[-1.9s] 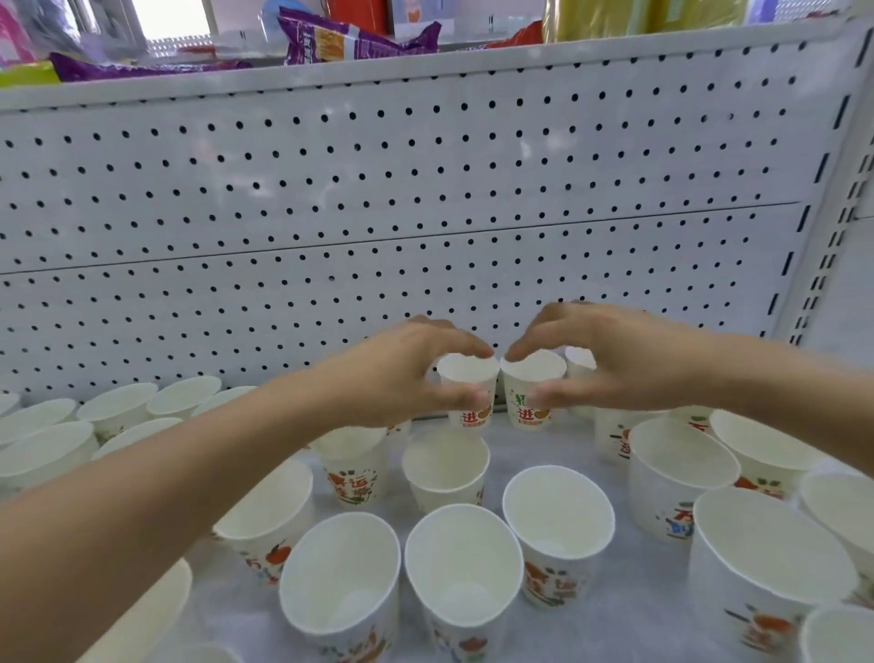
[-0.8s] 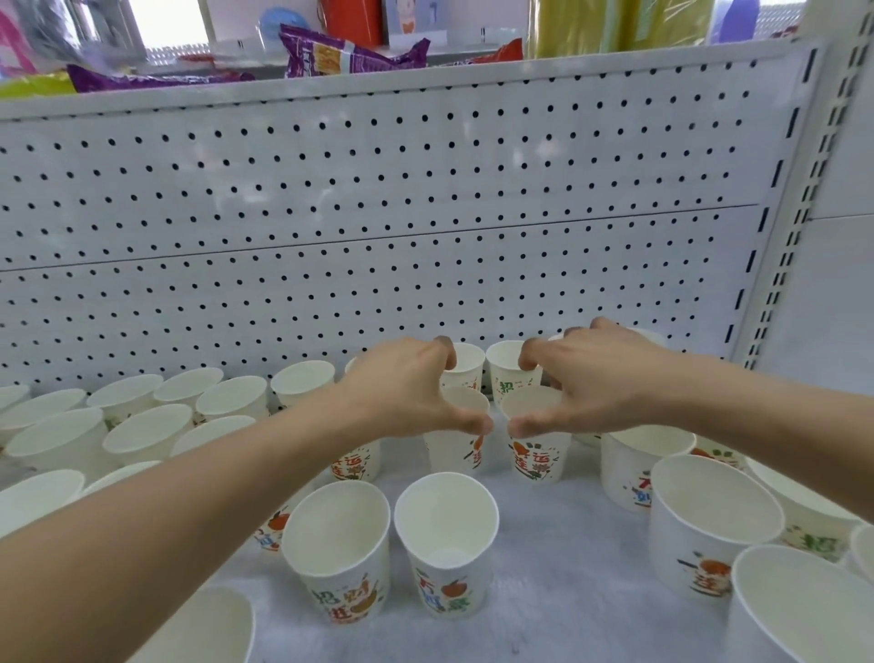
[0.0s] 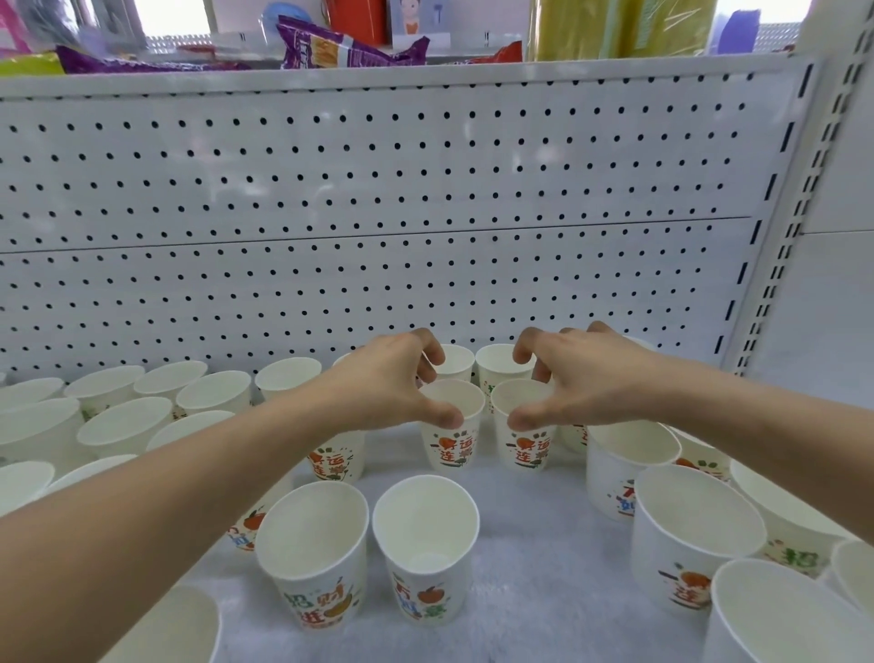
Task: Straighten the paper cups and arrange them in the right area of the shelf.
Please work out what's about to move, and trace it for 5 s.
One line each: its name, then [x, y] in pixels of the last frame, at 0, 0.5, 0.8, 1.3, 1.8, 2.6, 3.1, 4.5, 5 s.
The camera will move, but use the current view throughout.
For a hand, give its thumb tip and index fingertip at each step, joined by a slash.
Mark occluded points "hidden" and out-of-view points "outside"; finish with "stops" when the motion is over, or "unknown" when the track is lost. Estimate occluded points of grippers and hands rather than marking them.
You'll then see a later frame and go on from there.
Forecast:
white paper cup with green and red characters: [315, 552] [315, 552] [329, 544] [448, 495] [463, 487] [469, 473] stops
white paper cup with orange fruit print: [426, 545] [426, 545] [429, 541] [542, 489] [551, 486] stops
white paper cup with green and red characters: hidden hidden outside outside outside outside outside [389, 631] [469, 608]
white paper cup with red characters: [171, 629] [171, 629] [171, 629] [171, 629] [171, 629] [171, 629] [171, 629] [577, 614] [597, 600]
left hand: [465, 421]/[445, 360] [448, 395]/[436, 346] [319, 608]/[366, 449] [462, 523]/[472, 419] [482, 505]/[479, 413] [451, 468]/[423, 401] outside [467, 646]/[403, 494] [542, 602]/[458, 477]
right hand: [504, 415]/[510, 351] [486, 403]/[491, 354] [396, 621]/[345, 456] [518, 517]/[505, 423] [540, 504]/[519, 420] [508, 491]/[499, 402] outside/[109, 546] [547, 654]/[514, 476] [568, 629]/[540, 467]

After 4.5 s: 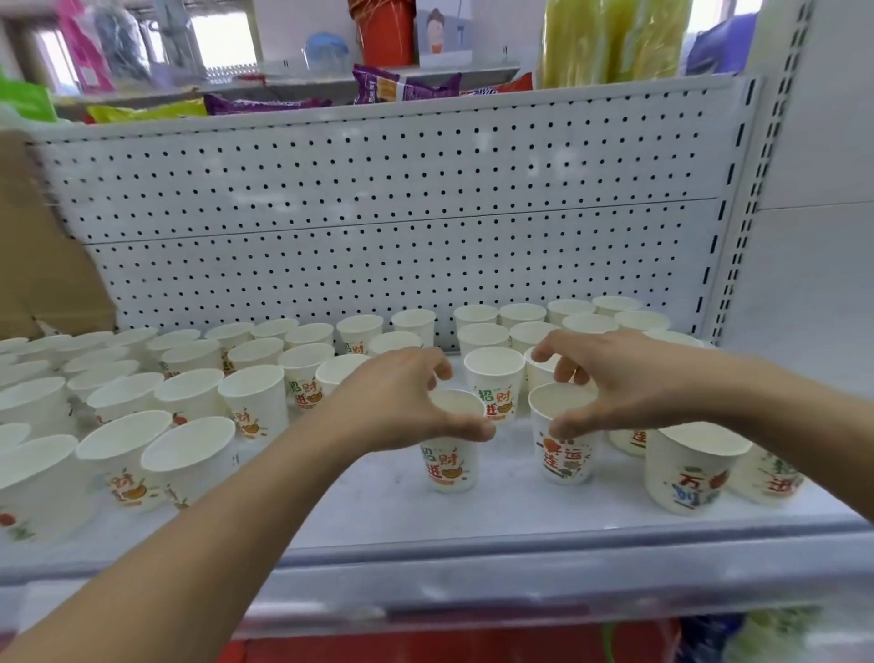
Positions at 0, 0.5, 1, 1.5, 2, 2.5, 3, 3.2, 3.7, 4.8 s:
white paper cup with green and red characters: [449, 440] [494, 430] [506, 424] [511, 396] stops
white paper cup with red characters: [564, 432] [577, 424] [584, 421] [584, 403] stops
white paper cup with green and red characters: [255, 401] [255, 401] [255, 401] [253, 401] [250, 402] [478, 448] [541, 470] [543, 474] [533, 476] [533, 476]
white paper cup with orange fruit print: [343, 373] [343, 373] [343, 373] [343, 373] [340, 394] [566, 433] [616, 465] [614, 473] [620, 470] [621, 476]
left hand: [497, 427]/[454, 372] [540, 414]/[489, 363] [557, 405]/[499, 356] [310, 369]/[299, 339] [231, 386]/[247, 389] [480, 428]/[487, 427] [563, 458]/[563, 455] [574, 459]/[567, 447] [489, 396]/[490, 401] [505, 407]/[519, 380]
right hand: [542, 433]/[524, 354] [555, 427]/[541, 350] [566, 420]/[569, 389] [398, 387]/[387, 363] [343, 370]/[346, 376] [605, 428]/[600, 427] [640, 470]/[636, 470] [638, 466]/[637, 467] [570, 381]/[583, 388] [634, 509]/[637, 491]

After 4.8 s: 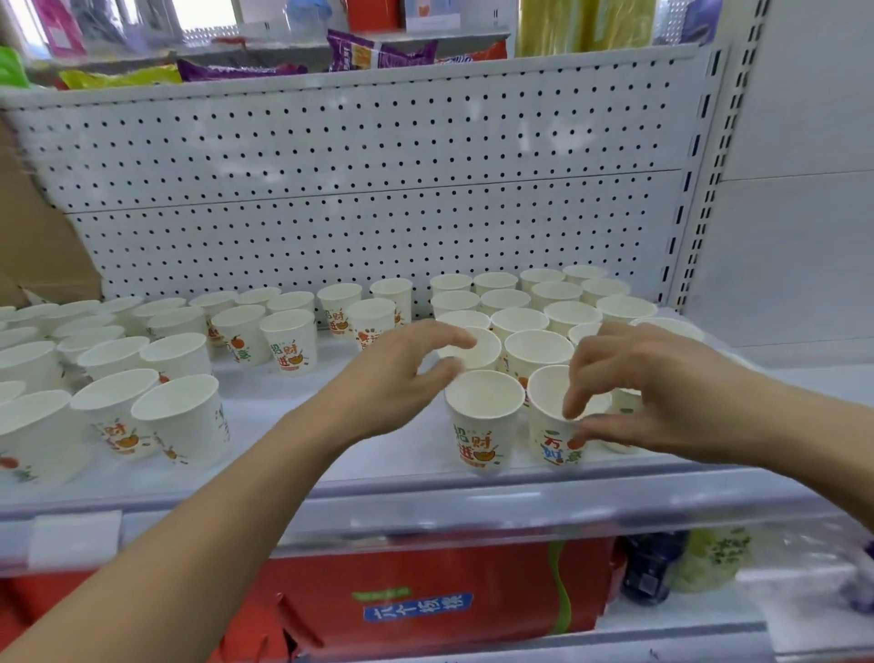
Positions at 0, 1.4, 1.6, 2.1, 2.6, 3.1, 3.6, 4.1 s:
white paper cup with green and red characters: [485, 418] [480, 415] [499, 397] stops
white paper cup with green and red characters: [289, 339] [289, 339] [289, 339] [292, 338] [303, 372] [296, 376] stops
white paper cup with red characters: [370, 323] [370, 323] [370, 323] [370, 323] [354, 370] [376, 389] stops
white paper cup with green and red characters: [339, 308] [339, 308] [339, 308] [339, 308] [339, 308] [339, 305] [358, 302] [356, 289]
left hand: [461, 359]/[477, 336] [508, 422]/[495, 394] [499, 413]/[487, 389] [286, 334]/[294, 315] [279, 370]/[290, 360] [328, 300]/[333, 295] [353, 296]/[359, 296] [356, 286]/[361, 275]
right hand: [563, 439]/[568, 426] [568, 424]/[571, 417] [550, 398]/[538, 381] [376, 320]/[366, 302] [331, 361]/[349, 352] [388, 286]/[390, 280] [405, 288]/[408, 291] [377, 286]/[382, 276]

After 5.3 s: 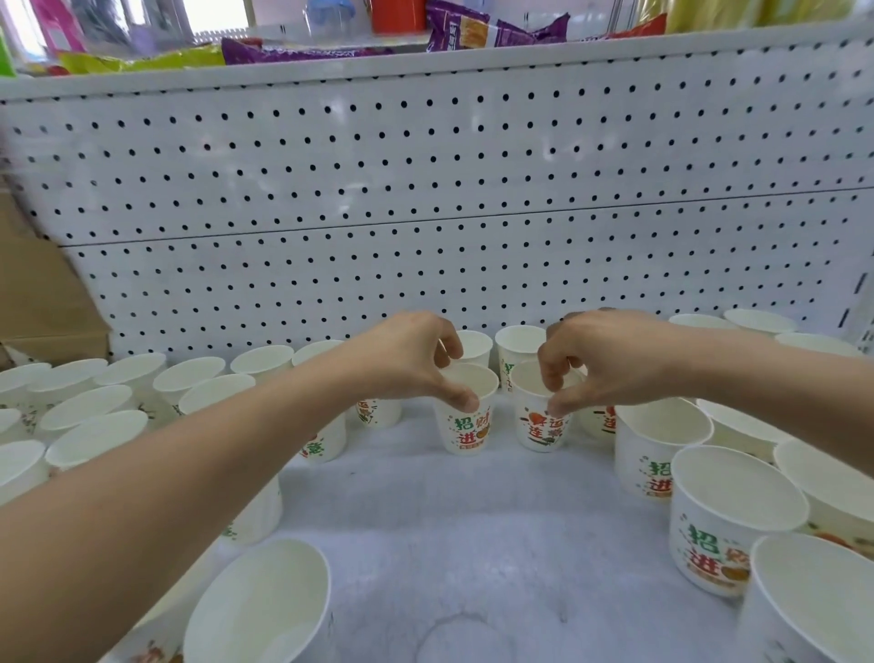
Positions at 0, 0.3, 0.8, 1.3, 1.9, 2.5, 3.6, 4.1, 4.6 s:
white paper cup with green and red characters: [154, 612] [154, 612] [154, 612] [154, 612] [151, 616] [476, 487] [494, 462] [489, 443] [489, 443]
white paper cup with green and red characters: [262, 606] [262, 606] [262, 606] [262, 606] [293, 620] [568, 463] [575, 451] [573, 442] [572, 433]
left hand: [479, 405]/[461, 354] [487, 397]/[469, 353] [478, 314]/[454, 342] [432, 353]/[437, 345] [166, 654]/[187, 491] [528, 489]/[475, 414] [484, 457]/[489, 457] [378, 612]/[346, 503] outside
right hand: [543, 411]/[552, 386] [543, 403]/[557, 388] [544, 400]/[557, 390] [487, 419]/[472, 385] outside/[176, 520] [542, 495]/[516, 400] [601, 447]/[600, 447] [409, 622]/[383, 510] outside

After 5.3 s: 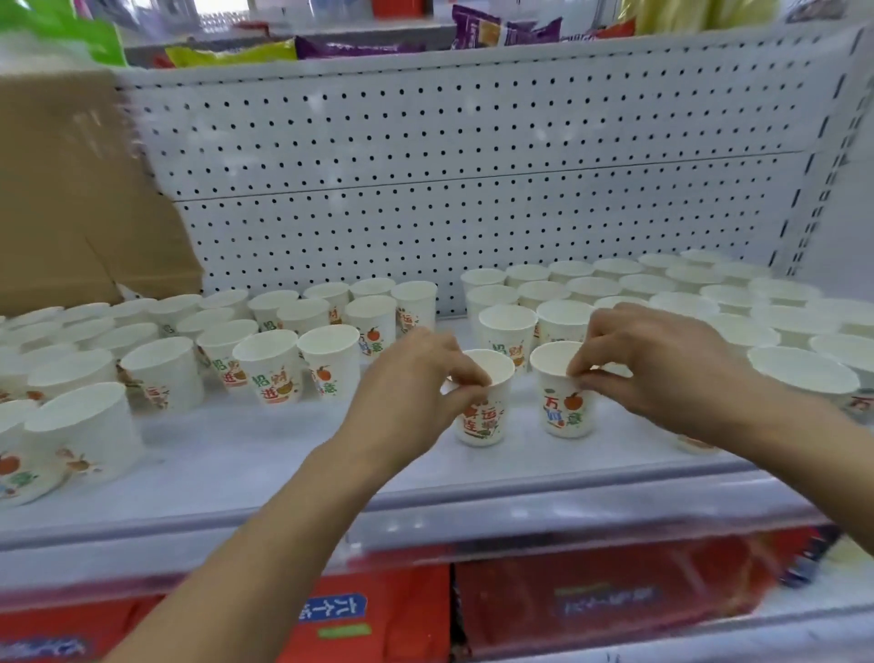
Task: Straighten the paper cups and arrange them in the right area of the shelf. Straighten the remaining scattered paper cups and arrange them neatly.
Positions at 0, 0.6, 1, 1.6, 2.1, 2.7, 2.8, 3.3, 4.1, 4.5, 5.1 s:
white paper cup with red characters: [482, 396] [515, 376] [517, 347] stops
white paper cup with orange fruit print: [564, 390] [593, 369] [590, 353] [590, 353] [590, 353] [590, 353] [590, 353] [590, 353] hidden hidden hidden
white paper cup with green and red characters: [269, 366] [269, 366] [269, 366] [270, 368] [458, 408] [564, 415] [567, 417] [570, 415] hidden hidden hidden
white paper cup with orange fruit print: [330, 360] [330, 360] [330, 360] [323, 361] [529, 394] [628, 408] [631, 407] [648, 410] hidden hidden hidden
white paper cup with orange fruit print: [371, 324] [371, 324] [371, 324] [371, 324] [371, 324] [371, 324] [371, 324] [371, 324] [384, 355] stops
left hand: [488, 384]/[490, 376] [536, 364]/[539, 358] [529, 355]/[518, 323] [260, 359]/[269, 356] [458, 404]/[459, 393] [577, 401]/[575, 394] [578, 401]/[578, 395] [570, 379]/[547, 344] [372, 347]/[380, 333] [368, 294]/[375, 291] [388, 291]/[392, 282]
right hand: [570, 376]/[563, 376] [599, 351]/[592, 352] [556, 351]/[550, 332] [329, 344]/[329, 350] [560, 394]/[551, 391] [658, 409]/[650, 407] [663, 412]/[659, 410] [650, 377]/[595, 354] [408, 302]/[410, 291] [428, 280]/[429, 284] [430, 286]/[435, 282]

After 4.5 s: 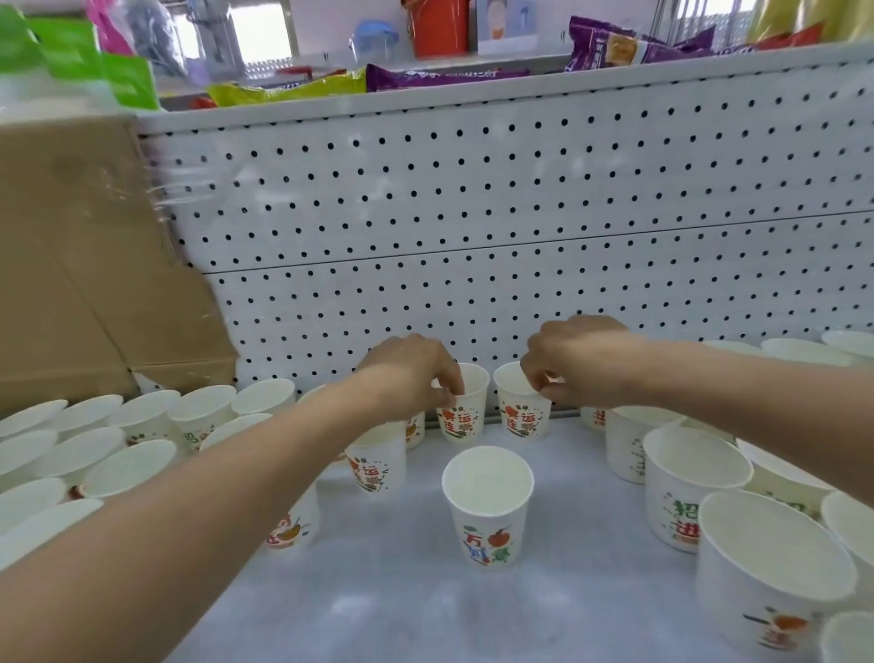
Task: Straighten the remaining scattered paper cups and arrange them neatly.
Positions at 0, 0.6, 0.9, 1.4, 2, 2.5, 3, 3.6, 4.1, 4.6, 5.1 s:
white paper cup with orange fruit print: [488, 504] [488, 504] [488, 504] [531, 474] [568, 449] [571, 443] [571, 444] [572, 454] [572, 454] [572, 454] hidden
white paper cup with red characters: [523, 399] [537, 396] [537, 377] [537, 377] [537, 377] [537, 377] [537, 377] [537, 377] [537, 377] [537, 377] hidden
white paper cup with red characters: [463, 402] [483, 401] [485, 394] stops
white paper cup with red characters: [376, 458] [376, 458] [376, 458] [433, 457] [504, 466] [514, 470] [505, 457] [496, 476] stops
white paper cup with green and red characters: [289, 519] [289, 519] [289, 519] [289, 519] hidden hidden hidden [273, 499] [411, 479] [531, 550] [540, 599]
white paper cup with green and red characters: [412, 429] [412, 429] [412, 429] [412, 429] [412, 429] [412, 429] [412, 429] [403, 408] [509, 441] [628, 537] [642, 617]
left hand: [455, 394]/[463, 388] [484, 390]/[487, 375] [402, 418]/[401, 374] [416, 472]/[427, 403] [523, 450]/[483, 399] [538, 465]/[498, 398] [522, 453]/[493, 387] [309, 424]/[308, 414] [413, 452]/[412, 452] [524, 516]/[527, 514] [472, 558]/[458, 490]
right hand: [542, 378]/[545, 385] [542, 384]/[547, 377] [482, 427]/[470, 394] [521, 495]/[479, 429] [555, 455]/[538, 410] [571, 442]/[582, 432] [571, 438]/[578, 432] [410, 394]/[412, 387] [532, 413]/[539, 416] [630, 503]/[633, 507] [531, 628]/[502, 551]

